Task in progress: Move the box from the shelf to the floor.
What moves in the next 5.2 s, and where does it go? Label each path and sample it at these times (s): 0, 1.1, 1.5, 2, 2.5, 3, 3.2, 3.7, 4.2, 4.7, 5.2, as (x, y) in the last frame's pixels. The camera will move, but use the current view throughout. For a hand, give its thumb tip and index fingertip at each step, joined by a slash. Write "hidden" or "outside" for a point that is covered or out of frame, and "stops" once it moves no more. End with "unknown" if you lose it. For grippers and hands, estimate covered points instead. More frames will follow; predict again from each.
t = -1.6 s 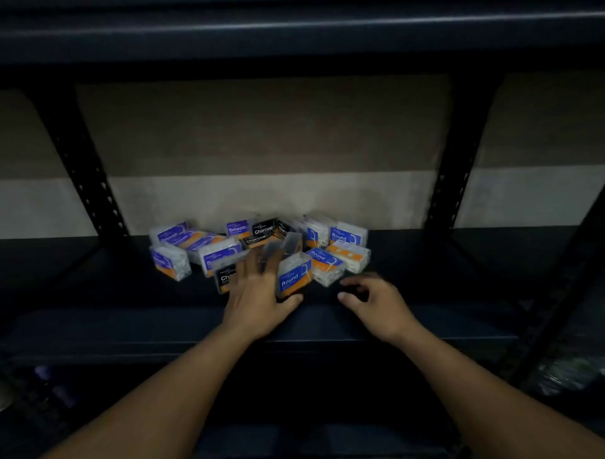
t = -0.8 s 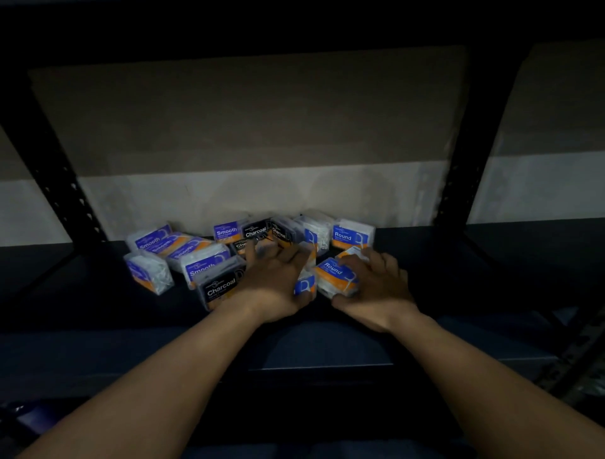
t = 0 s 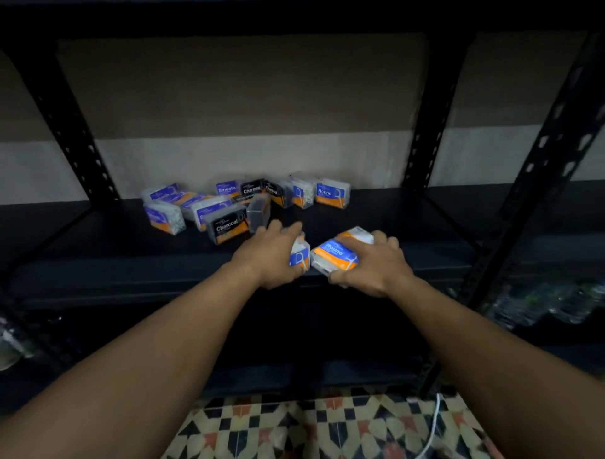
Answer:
blue Round floss box: (300, 254) outside outside outside stops
pair of blue Round floss boxes: (337, 255) outside outside stops
left hand: (306, 268)/(300, 219) outside/(306, 419) outside/(307, 435) (314, 444)/(311, 418) (311, 328)/(305, 300) (291, 258)/(283, 245) (284, 246)/(277, 228) (284, 215)/(278, 193) (288, 203)/(287, 178) (287, 202)/(293, 169) (287, 205)/(299, 174)
right hand: (332, 278)/(338, 235) outside/(334, 446) outside (338, 451)/(337, 442) (327, 327)/(324, 309) (323, 261)/(324, 252) (317, 249)/(318, 241) (312, 215)/(319, 210) (293, 200)/(307, 175) (300, 199)/(313, 176) (319, 192)/(325, 177)

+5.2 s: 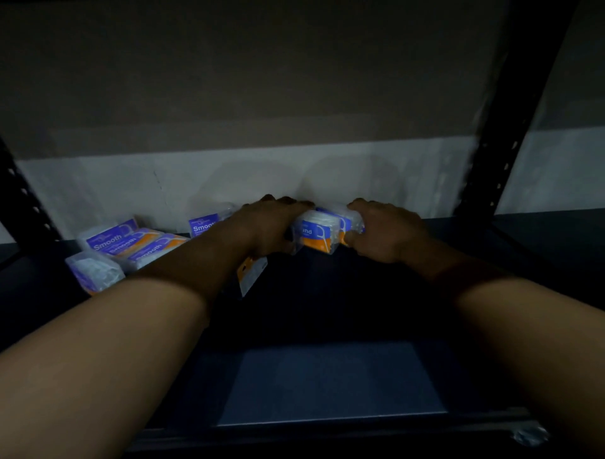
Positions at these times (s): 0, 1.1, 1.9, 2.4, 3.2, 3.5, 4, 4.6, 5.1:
Round and Charcoal floss box bunch: (317, 232) (350, 252) (352, 430) outside hidden hidden outside stops
blue Round floss box: (348, 223) (372, 230) (413, 392) outside outside stops
left hand: (293, 252)/(310, 203) (333, 288)/(351, 241) outside outside outside outside outside (188, 382)/(172, 309) (214, 309)/(169, 247)
right hand: (341, 232)/(349, 208) (378, 234)/(395, 232) outside/(469, 432) outside outside outside outside (266, 379)/(277, 343) (240, 316)/(260, 248)

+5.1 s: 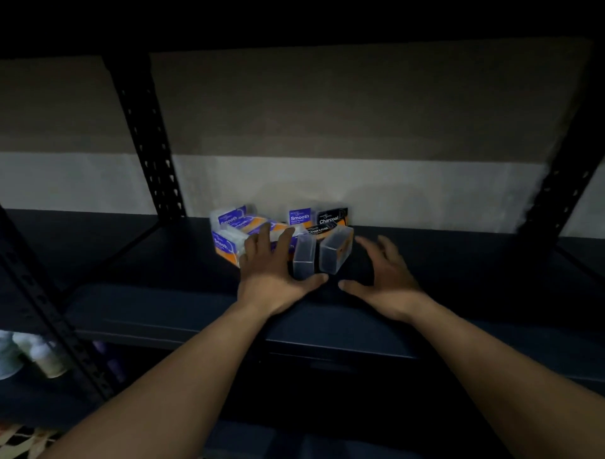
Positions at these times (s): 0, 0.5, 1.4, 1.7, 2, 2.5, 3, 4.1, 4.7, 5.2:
Charcoal and Smooth floss box bunch: (303, 254) (298, 248) (293, 247) (298, 250) (304, 266) (321, 380) outside outside stops
pair of black Charcoal floss boxes: (336, 249) (333, 244) (335, 249) (345, 258) (360, 284) (395, 421) outside outside stops
left hand: (324, 275)/(290, 228) (301, 262)/(288, 228) (294, 260)/(287, 233) (304, 265)/(296, 234) (314, 281)/(302, 245) (337, 407)/(323, 349) outside outside (293, 320)/(286, 310) (287, 255)/(279, 229)
right hand: (340, 284)/(355, 237) (319, 260)/(321, 227) (327, 258)/(330, 234) (337, 272)/(337, 242) (352, 302)/(355, 258) outside/(393, 383) outside outside (328, 318)/(330, 306) (320, 258)/(327, 244)

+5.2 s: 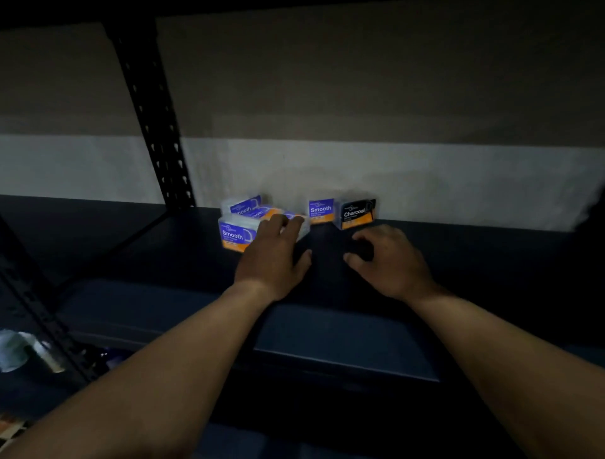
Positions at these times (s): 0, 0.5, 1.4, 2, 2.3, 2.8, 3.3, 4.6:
pair of purple Smooth floss boxes: (281, 218) (295, 223) (302, 237) (308, 272) (309, 314) (291, 446) outside outside
purple Smooth floss box: (322, 211) (322, 211) (329, 217) (347, 248) (350, 279) (358, 388) outside outside
black Charcoal floss box: (357, 213) (343, 212) (348, 229) (374, 272) (380, 310) (404, 432) outside outside
left hand: (309, 252)/(299, 221) (305, 232)/(286, 211) (314, 254)/(295, 225) (320, 303)/(309, 252) (323, 353)/(317, 276) outside/(303, 360) outside outside
right hand: (346, 255)/(353, 240) (320, 228)/(330, 189) (332, 236)/(345, 205) (362, 279)/(367, 236) (364, 318)/(368, 266) (379, 443)/(383, 354) outside outside

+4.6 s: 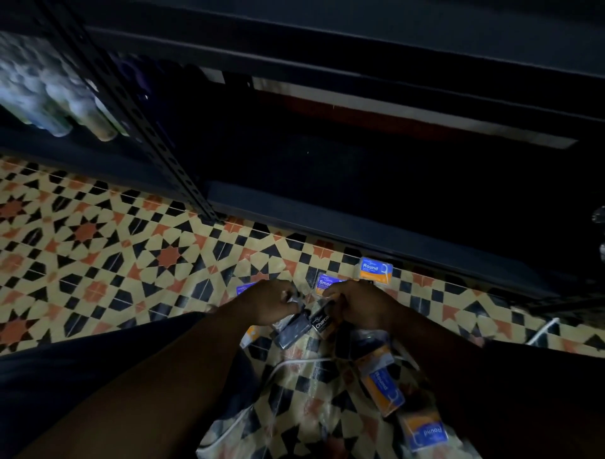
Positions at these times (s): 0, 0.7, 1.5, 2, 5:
purple Smooth floss box: outside outside outside outside (256, 310)
purple Smooth floss box: outside outside outside outside (284, 292)
left hand: (301, 307)/(295, 299) (276, 8)/outside outside outside (301, 336)/(292, 313)
right hand: (324, 311)/(321, 301) outside outside outside (339, 350)/(327, 336)

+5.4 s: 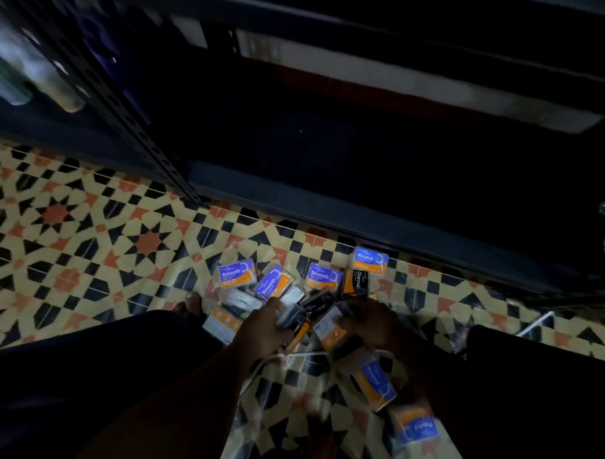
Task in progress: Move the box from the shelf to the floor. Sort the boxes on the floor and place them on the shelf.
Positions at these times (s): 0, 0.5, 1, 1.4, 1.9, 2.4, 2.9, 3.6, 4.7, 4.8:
Charcoal and Smooth floss box bunch: (294, 320) (300, 336) (312, 331) (381, 210) outside outside outside outside hidden hidden
black Charcoal floss box: (333, 326) (350, 370) (381, 371) (604, 367) outside outside outside outside hidden hidden
left hand: (291, 335)/(283, 315) (299, 349)/(290, 324) (308, 329)/(306, 298) (356, 224)/(378, 171) outside outside outside (506, 21)/outside (329, 301)/(324, 299) (328, 304)/(324, 297)
right hand: (335, 318)/(335, 308) (354, 351)/(351, 319) (391, 364)/(368, 332) (530, 308)/(533, 279) outside outside outside outside (361, 294)/(365, 288) (358, 291)/(363, 278)

